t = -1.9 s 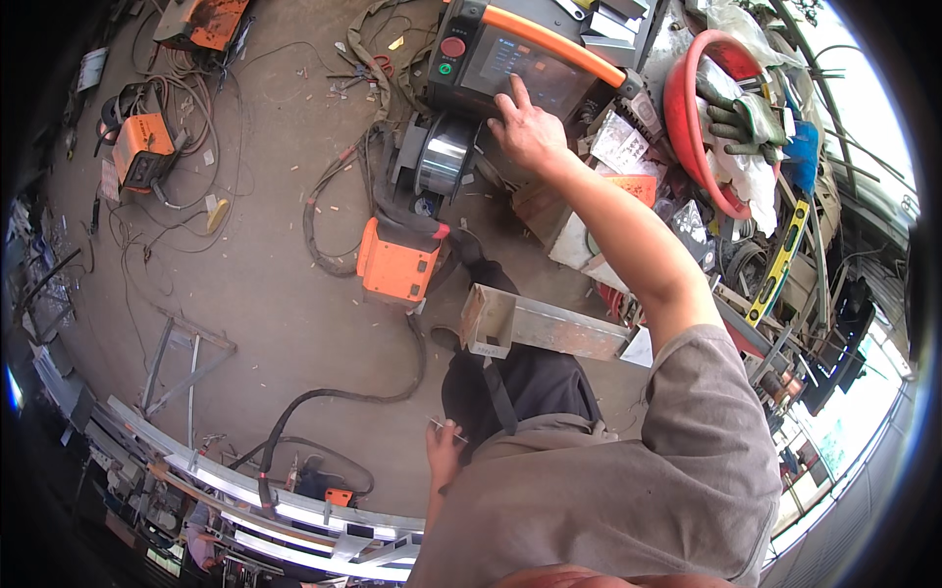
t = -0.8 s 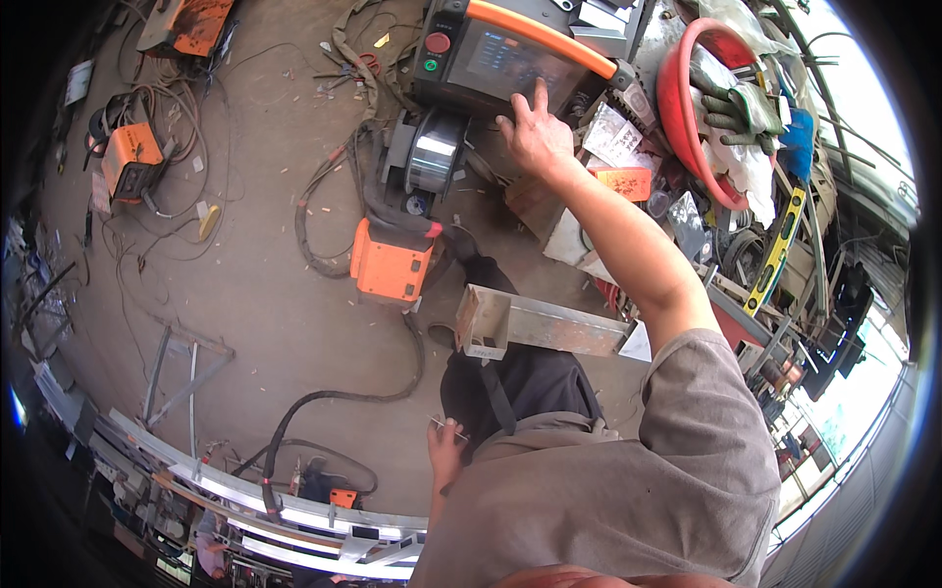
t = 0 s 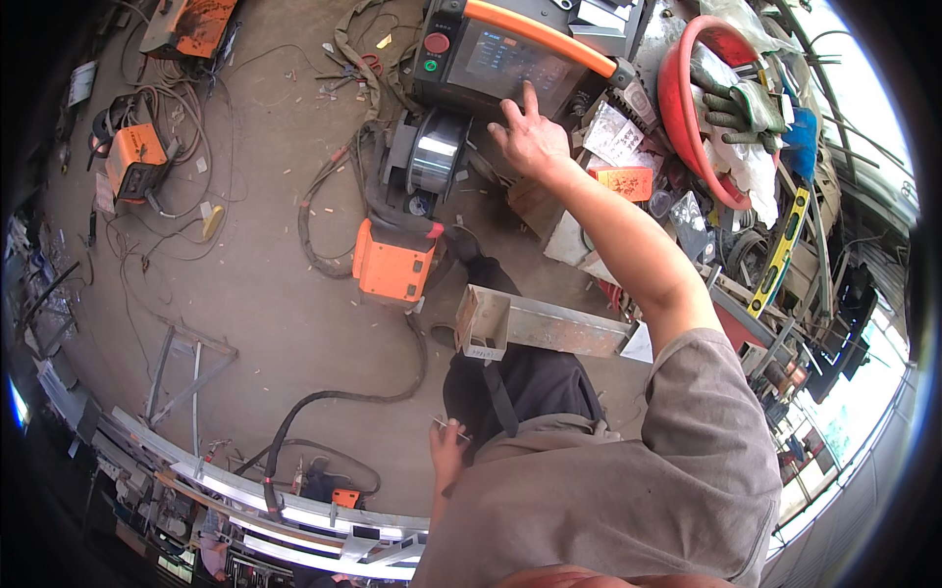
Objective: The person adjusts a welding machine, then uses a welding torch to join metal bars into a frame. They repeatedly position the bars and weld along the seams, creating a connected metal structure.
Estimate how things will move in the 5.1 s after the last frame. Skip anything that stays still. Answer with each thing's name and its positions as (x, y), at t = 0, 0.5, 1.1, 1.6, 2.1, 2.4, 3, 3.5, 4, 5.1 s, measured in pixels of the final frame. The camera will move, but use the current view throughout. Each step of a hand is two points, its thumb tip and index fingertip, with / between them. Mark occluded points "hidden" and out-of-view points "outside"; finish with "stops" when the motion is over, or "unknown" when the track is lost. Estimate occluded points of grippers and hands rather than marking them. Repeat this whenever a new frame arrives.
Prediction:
small flat metal end plate: (452, 429) (454, 429) (453, 428) (455, 429) (455, 428) (454, 427) (452, 429) (453, 427) (454, 426) (431, 505)
right hand: (492, 127)/(506, 105) (485, 125)/(499, 106) (508, 133)/(522, 114) (488, 134)/(502, 112) (480, 137)/(494, 116) (480, 131)/(494, 109) (492, 135)/(505, 111) (501, 136)/(517, 116) (495, 188)/(497, 177) (389, 501)/(389, 491)

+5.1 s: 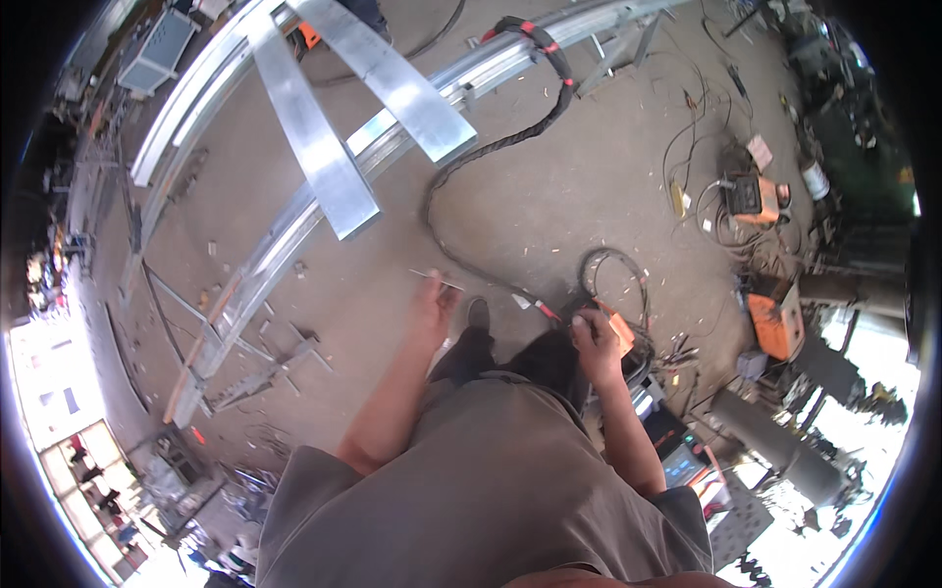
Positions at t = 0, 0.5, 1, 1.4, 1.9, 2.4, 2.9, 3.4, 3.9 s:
small flat metal end plate: (437, 279) (388, 254) (381, 263) (378, 249) (374, 229) (369, 228) stops
left hand: (431, 274)/(440, 272) (368, 255)/(375, 252) (359, 264)/(371, 261) (366, 250)/(374, 249) (364, 227)/(376, 224) (360, 221)/(373, 217) stops
right hand: (577, 321)/(576, 319) (494, 142)/(495, 132) (412, 86)/(409, 85) (383, 130)/(373, 126) (367, 197)/(357, 196) (363, 206)/(354, 207) (361, 214)/(353, 216) (371, 209)/(352, 217) (397, 200)/(356, 215)

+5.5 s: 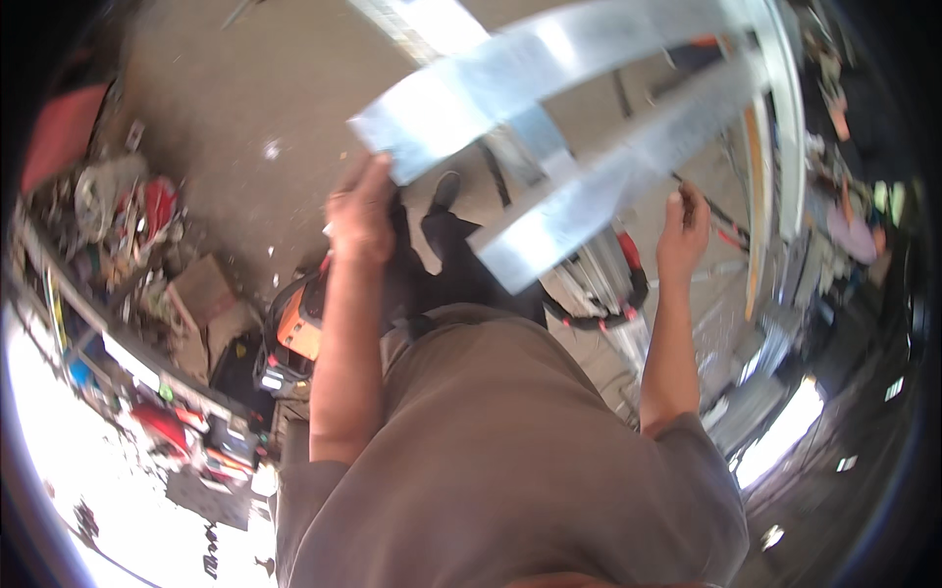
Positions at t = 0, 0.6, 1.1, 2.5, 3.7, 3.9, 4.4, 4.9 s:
handheld laser welding torch: hidden (608, 226) (724, 280) (486, 201) (469, 218) (471, 218) (504, 231) (533, 272)
left hand: (384, 159)/(387, 146) (355, 164)/(351, 152) (367, 151)/(367, 146) (403, 150)/(395, 133) (406, 148)/(394, 137) (406, 149)/(394, 140) (404, 148)/(397, 131) (388, 150)/(382, 136)
right hand: (671, 198)/(683, 184) (605, 223)/(602, 229) (713, 295)/(703, 288) (477, 250)/(478, 229) (458, 271)/(466, 237) (459, 269)/(468, 240) (487, 291)/(493, 254) (522, 320)/(527, 284)

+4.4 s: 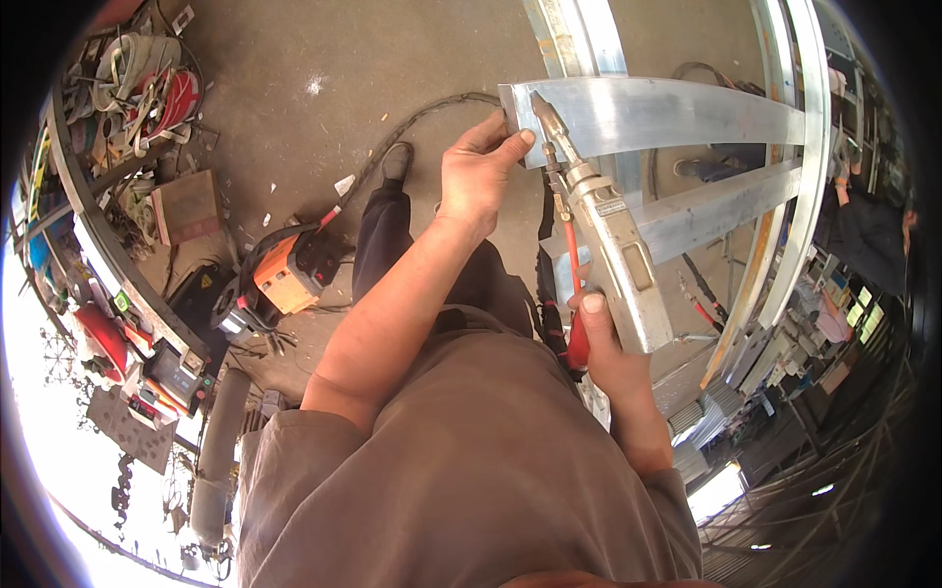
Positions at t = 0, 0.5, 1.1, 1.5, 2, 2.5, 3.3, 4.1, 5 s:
handheld laser welding torch: (614, 247) (612, 290) (597, 300) (600, 299) (597, 302) (591, 305) (595, 305) stops
left hand: (531, 135)/(520, 116) (514, 129)/(495, 113) (509, 147)/(506, 144) (508, 151)/(499, 160) (516, 208)/(506, 158) (533, 281)/(535, 273) (556, 340)/(567, 308) stops
right hand: (585, 295)/(591, 263) (593, 329)/(598, 299) (578, 338)/(593, 294) (579, 336)/(591, 293) (575, 340)/(592, 296) (568, 344)/(590, 299) (572, 341)/(597, 290) (574, 338)/(594, 292) (575, 337)/(602, 284)

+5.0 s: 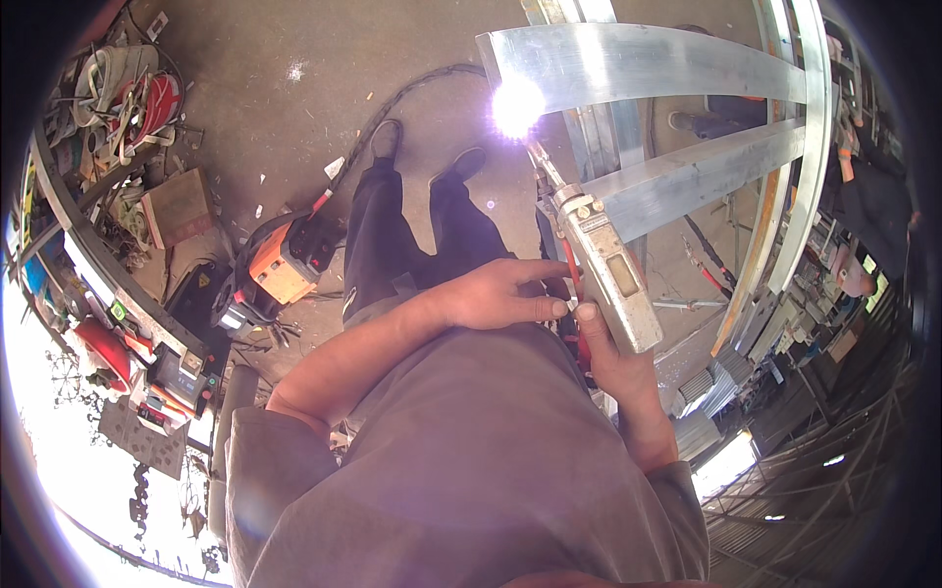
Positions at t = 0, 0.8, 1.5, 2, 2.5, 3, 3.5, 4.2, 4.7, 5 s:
handheld laser welding torch: (605, 265) (606, 268) (616, 205) (617, 195) (612, 282) (518, 291) (493, 231) (497, 221) stops
left hand: (564, 308)/(570, 272) (563, 315)/(573, 276) (586, 288)/(589, 226) (575, 269)/(578, 222) (424, 162)/(422, 180) (418, 252)/(421, 246) (484, 245)/(459, 191) (509, 249)/(461, 180) stops
right hand: (581, 304)/(608, 244) (585, 310)/(608, 253) (587, 252)/(600, 208) (588, 245)/(591, 215) (578, 310)/(583, 280) (496, 313)/(529, 271) (471, 247)/(495, 212) (470, 242)/(489, 211) (476, 241)/(494, 206) (475, 240)/(493, 204)

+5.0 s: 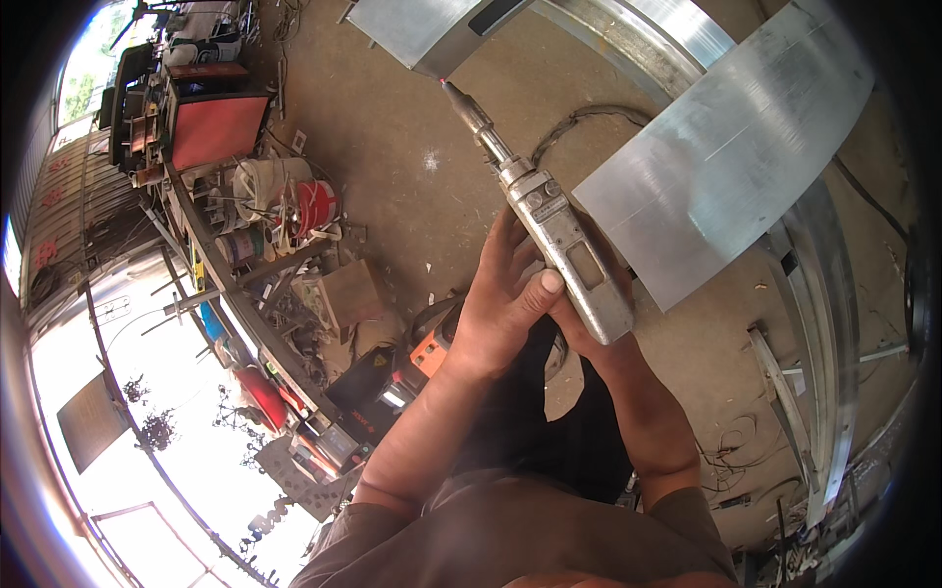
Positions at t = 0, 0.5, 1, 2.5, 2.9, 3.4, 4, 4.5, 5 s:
handheld laser welding torch: (564, 247) (564, 248) (564, 251) outside outside outside outside stops
left hand: (565, 282)/(519, 203) (563, 282)/(518, 204) (563, 284)/(518, 206) (501, 134)/(631, 122) (395, 77)/(577, 90) (389, 88)/(570, 98) (374, 107)/(557, 96) (366, 107)/(556, 87) (364, 112)/(573, 101)
right hand: (530, 285)/(550, 224) (526, 288)/(552, 226) (525, 288)/(542, 230) (351, 98)/(462, 44) (365, 64)/(465, 52) (367, 76)/(465, 57) (346, 67)/(425, 72) (338, 101)/(446, 51) (328, 108)/(445, 43)

